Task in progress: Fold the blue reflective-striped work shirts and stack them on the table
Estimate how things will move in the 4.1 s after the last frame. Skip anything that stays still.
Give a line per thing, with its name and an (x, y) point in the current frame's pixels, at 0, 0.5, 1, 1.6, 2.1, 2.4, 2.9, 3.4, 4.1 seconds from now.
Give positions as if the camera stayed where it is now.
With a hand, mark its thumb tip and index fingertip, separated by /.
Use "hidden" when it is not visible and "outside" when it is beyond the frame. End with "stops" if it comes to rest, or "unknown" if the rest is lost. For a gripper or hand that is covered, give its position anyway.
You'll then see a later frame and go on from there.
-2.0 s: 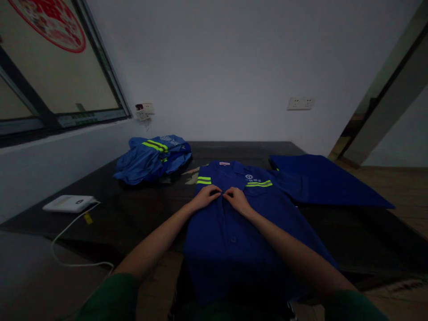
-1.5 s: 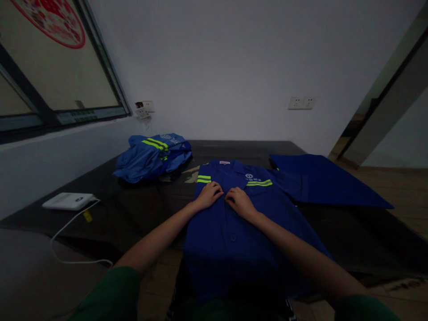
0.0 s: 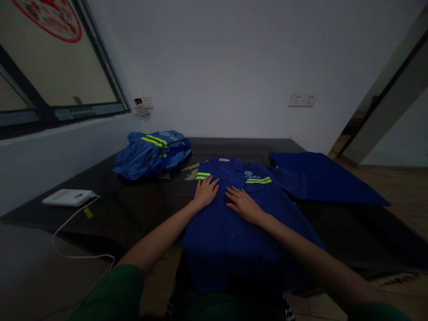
left hand: (219, 187)/(220, 179) (219, 186)/(220, 179) (218, 181)/(220, 175) (196, 249)/(208, 234) (195, 273)/(192, 260) (194, 275)/(195, 272) (200, 264)/(194, 259) (226, 196)/(231, 197) (233, 168)/(230, 162)

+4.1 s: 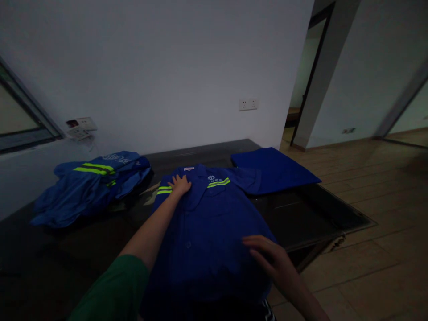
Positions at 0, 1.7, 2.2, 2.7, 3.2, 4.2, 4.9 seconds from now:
blue reflective-striped work shirt: (204, 232) (183, 233) (178, 234) (184, 229) (189, 231) stops
left hand: (195, 179)/(191, 173) (170, 180)/(170, 177) (162, 256)/(172, 250) (217, 310)/(216, 287) unknown
right hand: (252, 250)/(245, 249) outside (227, 294)/(224, 304) (209, 205)/(211, 209) (212, 203)/(211, 201) (183, 199)/(183, 203) (184, 204)/(181, 203)

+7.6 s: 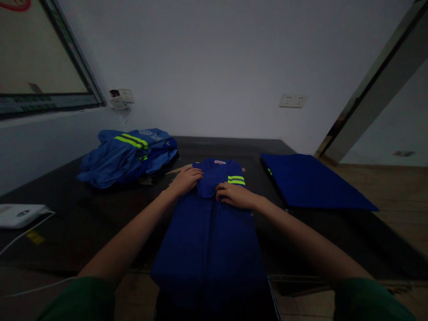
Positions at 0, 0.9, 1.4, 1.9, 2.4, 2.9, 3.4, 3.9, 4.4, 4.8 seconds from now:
left hand: (196, 182)/(203, 182) (209, 211)/(213, 207) outside/(207, 299) outside (219, 303)/(222, 304) (207, 254)/(213, 250) (217, 279)/(229, 255) (201, 300)/(229, 275) (165, 300)/(165, 288) (178, 310)/(178, 297)
right hand: (222, 200)/(217, 202) (215, 200)/(211, 197) (213, 198)/(215, 199) (212, 193)/(215, 196) (211, 188)/(214, 187) (211, 182)/(213, 181) (207, 187)/(207, 180) (203, 192)/(201, 181) outside (249, 302)/(247, 282)

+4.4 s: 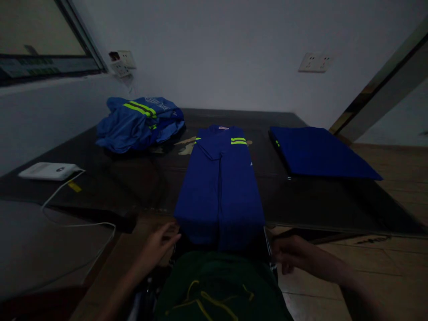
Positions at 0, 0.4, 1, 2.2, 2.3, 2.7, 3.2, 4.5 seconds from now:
blue reflective-striped work shirt: (220, 183) (220, 183) (220, 197) (224, 202) (255, 187) (228, 188) (228, 185) (228, 184)
left hand: (182, 232)/(182, 227) (193, 239)/(191, 234) (169, 252)/(177, 250) (150, 139)/(154, 128) unknown
right hand: (273, 253)/(271, 257) (248, 238)/(248, 227) (267, 254)/(265, 240) unknown

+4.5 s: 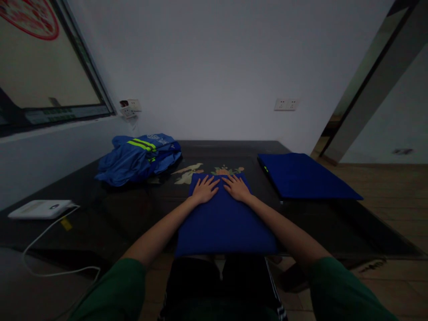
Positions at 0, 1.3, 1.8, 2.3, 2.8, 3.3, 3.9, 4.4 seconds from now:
blue reflective-striped work shirt: (224, 211) (221, 199) (220, 199) (220, 197) (220, 197) (222, 210) (225, 221) (225, 219)
left hand: (219, 188)/(220, 180) (216, 200)/(219, 189) (222, 225)/(226, 208) (218, 222)/(220, 206) (226, 228)/(224, 207) (226, 254)/(226, 223) (176, 261)/(176, 248) (185, 253)/(180, 239)
right hand: (223, 185)/(222, 177) (231, 197)/(231, 187) (230, 220)/(227, 203) (229, 222)/(227, 205) (224, 228)/(223, 208) (224, 254)/(223, 225) (251, 183)/(252, 177) (248, 182)/(247, 175)

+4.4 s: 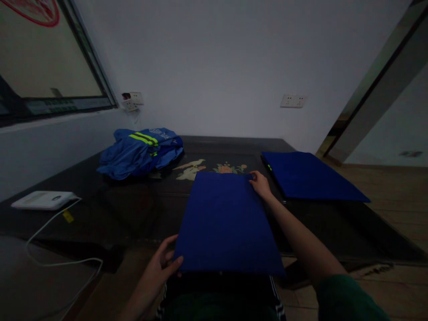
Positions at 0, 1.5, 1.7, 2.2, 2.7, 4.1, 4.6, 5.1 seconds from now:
blue reflective-striped work shirt: (226, 218) (290, 167) (313, 157) (304, 172) (305, 174) (296, 170) stops
left hand: (185, 251)/(180, 236) (266, 167)/(264, 150) (288, 157)/(285, 139) (294, 178)/(280, 163) (295, 186)/(296, 174) (127, 166)/(126, 157) (116, 165)/(110, 164) (122, 150)/(121, 148)
right hand: (251, 180)/(250, 173) (315, 147)/(310, 137) (334, 134)/(329, 126) (324, 163)/(322, 159) (317, 165)/(317, 164) unknown

